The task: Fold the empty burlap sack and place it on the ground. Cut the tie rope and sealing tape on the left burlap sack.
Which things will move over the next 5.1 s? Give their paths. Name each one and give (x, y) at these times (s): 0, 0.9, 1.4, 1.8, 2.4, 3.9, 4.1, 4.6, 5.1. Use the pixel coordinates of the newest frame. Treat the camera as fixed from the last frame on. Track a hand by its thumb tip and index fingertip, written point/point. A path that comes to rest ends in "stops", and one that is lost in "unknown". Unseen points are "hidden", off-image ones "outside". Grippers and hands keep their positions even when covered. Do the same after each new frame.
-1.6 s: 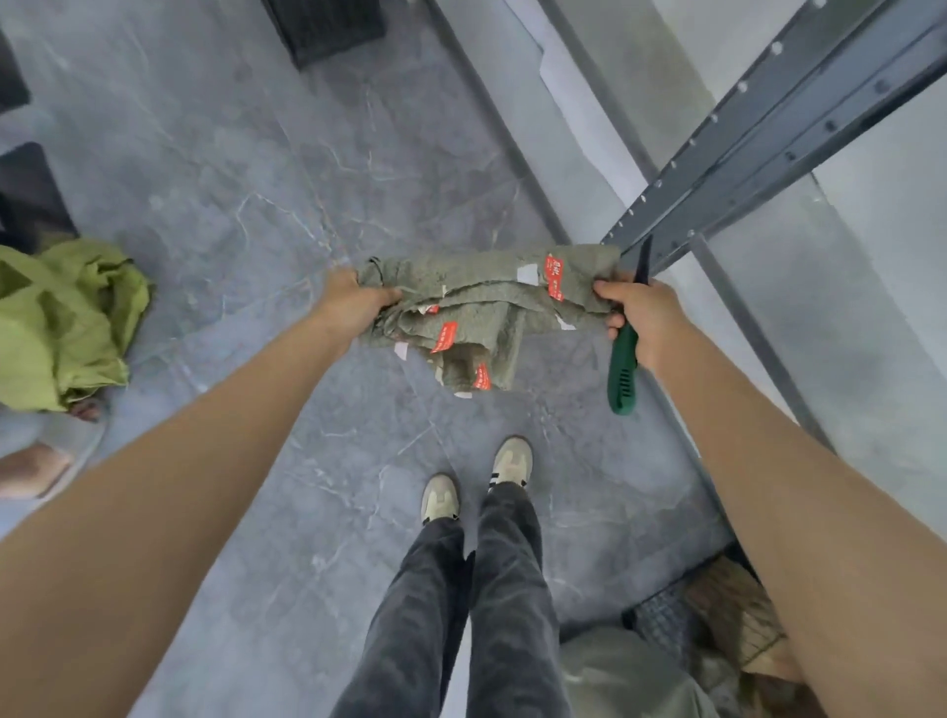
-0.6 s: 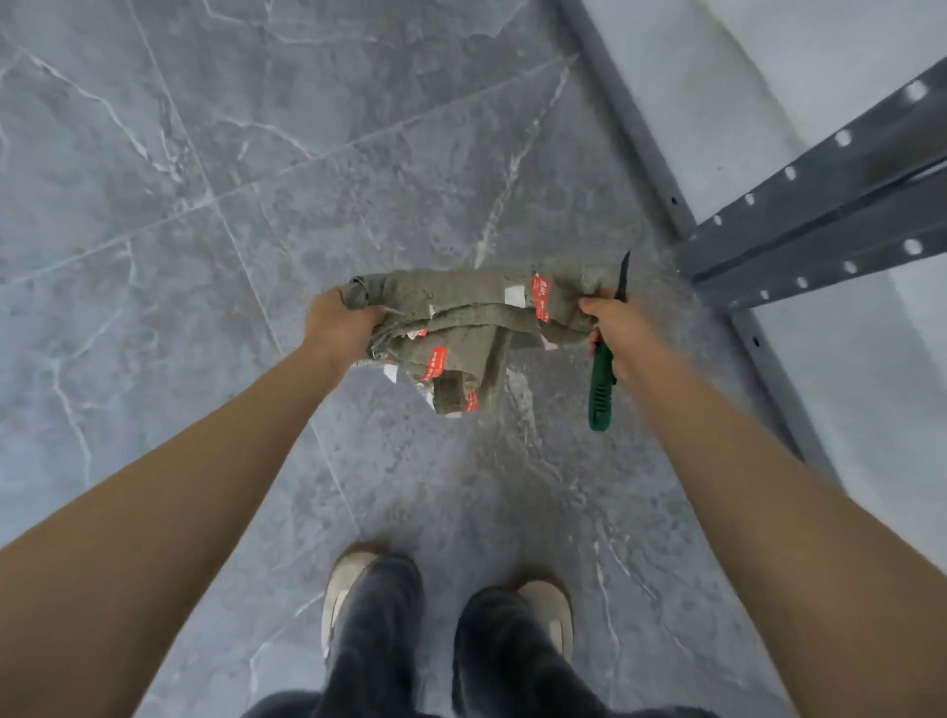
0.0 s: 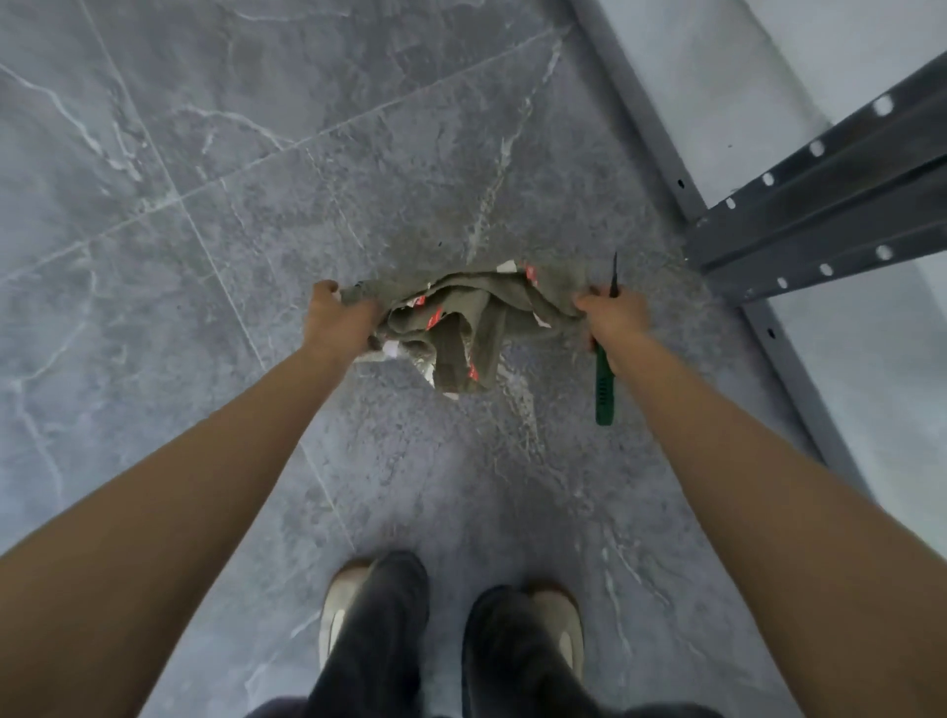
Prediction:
folded empty burlap sack: (471, 315) (478, 298) (478, 298) (478, 298) (478, 298) hidden hidden hidden hidden
green utility knife: (607, 352) hidden hidden hidden hidden outside outside outside outside

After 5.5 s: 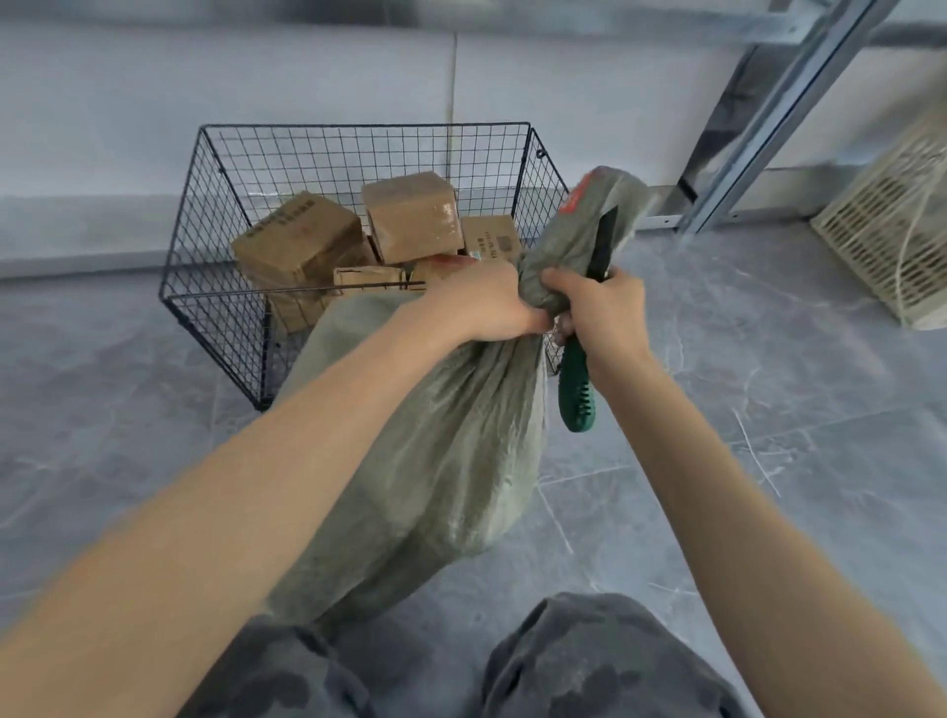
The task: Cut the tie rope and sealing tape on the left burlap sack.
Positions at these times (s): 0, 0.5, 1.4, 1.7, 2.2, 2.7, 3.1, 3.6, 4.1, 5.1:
green utility knife: (584, 333) (495, 278) (416, 355) (410, 361) (413, 362) (378, 322) (380, 328) (361, 325) (353, 317) (379, 263)
filled gray-green burlap sack: (429, 444) (399, 410) (380, 425) (383, 435) (381, 432) (386, 429) (392, 422) (389, 424) (389, 432) (383, 424)
left hand: (567, 317)/(535, 305) (410, 245)/(417, 255) (354, 183)/(371, 226) (341, 194)/(359, 231) (336, 199)/(357, 236) (347, 204)/(356, 245) (311, 213)/(334, 226) (300, 216)/(321, 226) (279, 249)/(300, 255) (272, 196)/(319, 208)
right hand: (546, 276)/(559, 288) (430, 222)/(449, 227) (365, 293)/(354, 316) (355, 307)/(344, 331) (361, 308)/(353, 332) (334, 255)/(331, 286) (347, 256)/(351, 296) (351, 262)/(342, 296) (355, 255)/(334, 287) (335, 217)/(335, 231)

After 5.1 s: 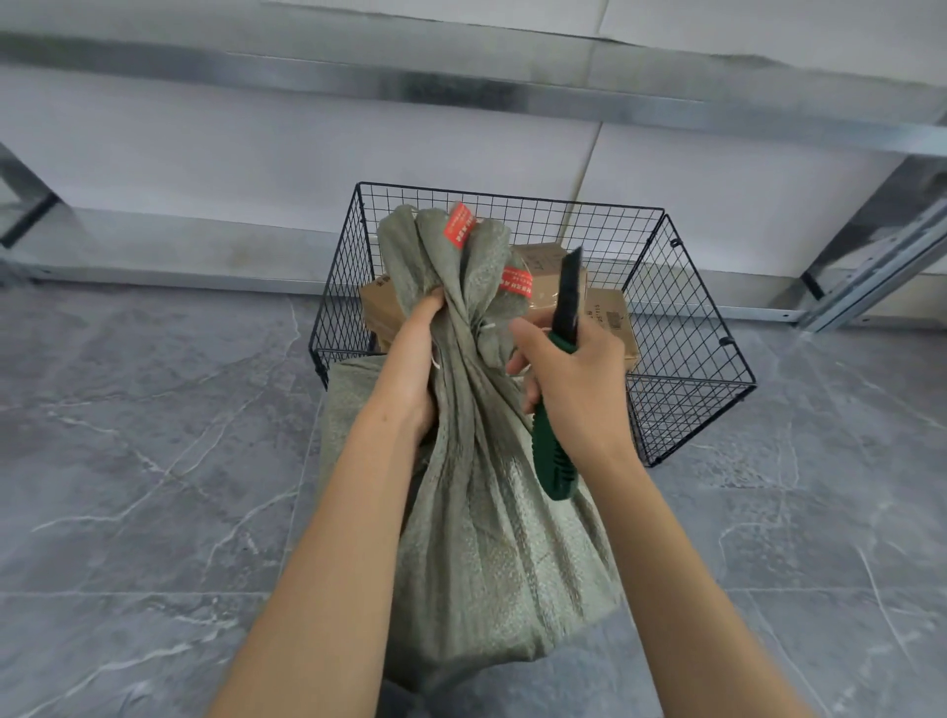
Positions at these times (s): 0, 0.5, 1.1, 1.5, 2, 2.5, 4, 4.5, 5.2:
green utility knife: (558, 378) (536, 376) (501, 401) (535, 397) (653, 396) (831, 518) (810, 611) (805, 516) (771, 439)
filled gray-green burlap sack: (476, 496) (473, 503) (469, 498) (482, 505) (511, 504) (588, 527) (677, 559) (605, 530) (594, 512)
white zip tie: (436, 363) (436, 363) (445, 364) (451, 365) (528, 352) (789, 379) (802, 560) hidden hidden
left hand: (452, 286)/(492, 301) (450, 287)/(489, 308) (463, 299)/(484, 310) (473, 308)/(491, 311) (492, 313)/(506, 308) (670, 368)/(660, 367) (754, 443)/(764, 454) (679, 362)/(696, 362) (645, 281)/(666, 300)
right hand: (521, 323)/(521, 339) (488, 330)/(487, 343) (459, 386)/(454, 395) (469, 382)/(475, 353) (594, 364)/(596, 333) (855, 453)/(819, 441) (814, 573)/(808, 565) (800, 444)/(794, 442) (711, 359)/(736, 377)

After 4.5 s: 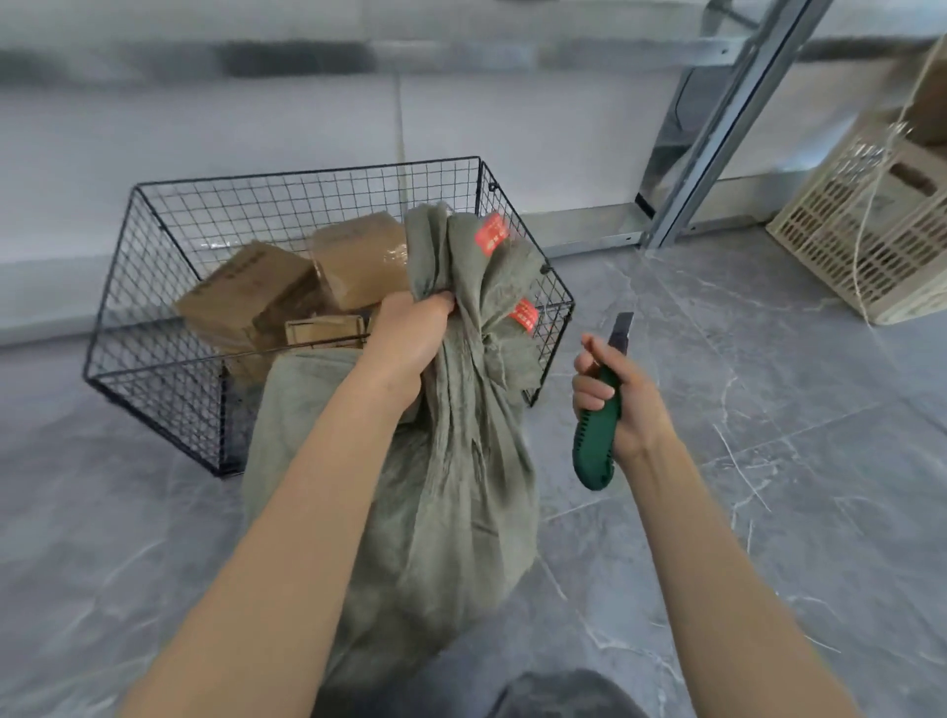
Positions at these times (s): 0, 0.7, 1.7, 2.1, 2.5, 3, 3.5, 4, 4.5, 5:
green utility knife: (602, 406) (465, 336) (411, 402) (381, 353) (355, 311) (327, 264) (337, 217) (420, 235) (519, 271) (530, 239)
filled gray-green burlap sack: (422, 474) (343, 458) (279, 463) (379, 434) (357, 389) (314, 417) (242, 358) (315, 377) (356, 391) (328, 389)
left hand: (456, 293)/(469, 289) (347, 212)/(367, 227) (295, 213)/(290, 239) (317, 203)/(315, 215) (257, 94)/(288, 122) (274, 164)/(277, 179) (181, 58)/(184, 51) (366, 189)/(381, 245) (393, 205)/(390, 239) (327, 185)/(337, 207)
right hand: (586, 342)/(581, 342) (399, 273)/(417, 284) (262, 127)/(156, 119) unknown

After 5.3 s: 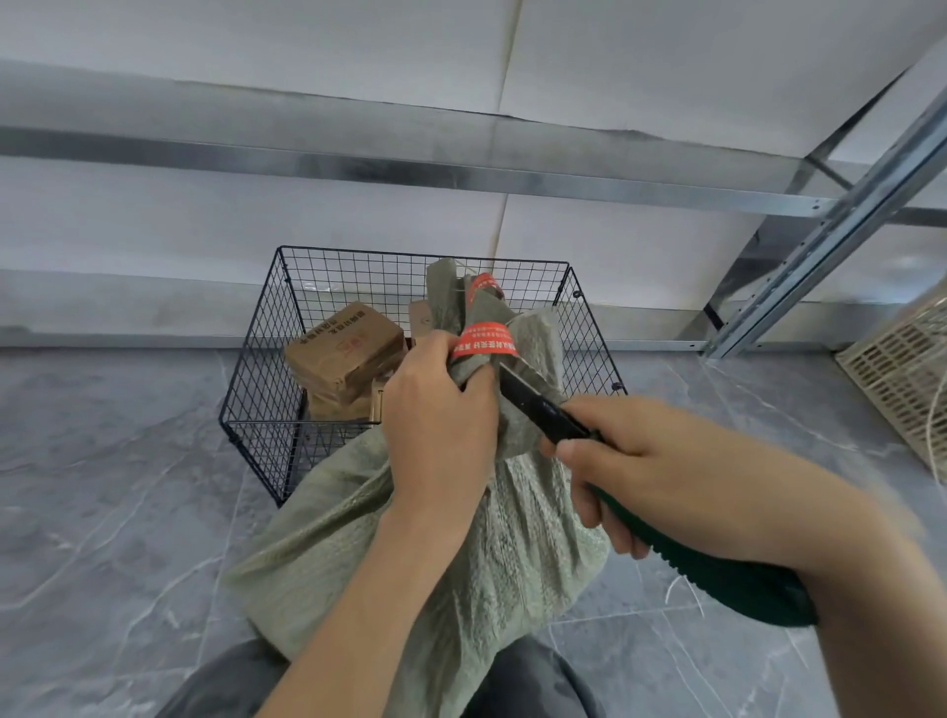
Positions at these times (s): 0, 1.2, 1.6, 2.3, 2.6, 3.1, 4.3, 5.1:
green utility knife: (644, 503) (557, 457) (551, 442) (556, 444) (587, 460) (663, 526) (644, 278) (591, 332)
filled gray-green burlap sack: (444, 533) (450, 535) (434, 534) (430, 538) (435, 534) (456, 533) (451, 546) (460, 545)
left hand: (470, 355)/(471, 378) (487, 344)/(498, 352) (483, 343)/(494, 345) (481, 349)/(496, 346) (476, 321)/(490, 329) (466, 307)/(477, 315) (432, 296)/(420, 284) (510, 307)/(467, 340)
right hand: (550, 435)/(568, 473) (517, 380)/(511, 414) (525, 378)/(516, 404) (541, 402)/(516, 402) (546, 409)/(540, 412) (586, 542)/(605, 547) (559, 256)/(582, 265) (541, 332)/(531, 330)

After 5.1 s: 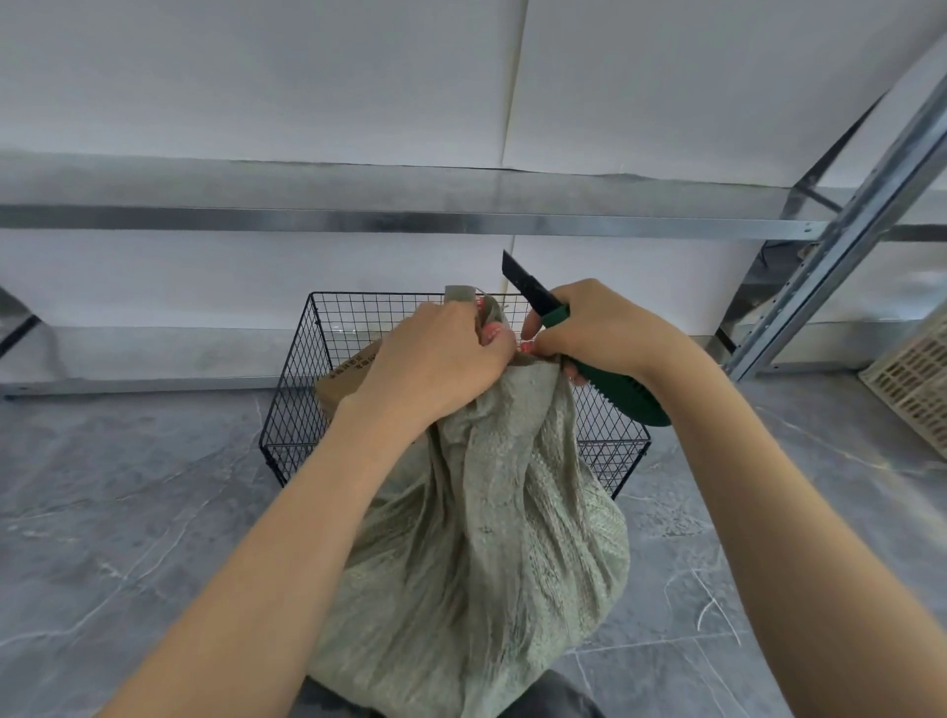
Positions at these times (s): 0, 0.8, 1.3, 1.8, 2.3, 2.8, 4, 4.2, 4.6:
green utility knife: (582, 340) (586, 396) (574, 382) (566, 375) (532, 394) (552, 375) (635, 306) (617, 263) (491, 262)
filled gray-green burlap sack: (473, 533) (473, 531) (473, 525) (479, 524) (472, 534) (469, 529) (482, 507) (482, 514) (476, 517)
left hand: (508, 321)/(473, 352) (465, 353)/(450, 385) (479, 345)/(472, 364) (478, 294)/(500, 292) (489, 304)/(510, 333) (469, 282)/(488, 332) (443, 302)/(442, 310) (444, 292)/(435, 302) (444, 290)/(438, 311)
right hand: (538, 343)/(529, 342) (520, 380)/(552, 411) (512, 341)/(533, 376) (515, 310)/(519, 348) (514, 328)/(495, 365) (516, 308)/(527, 348) (573, 272)/(596, 259) (576, 215)/(584, 206) (456, 222)/(462, 226)

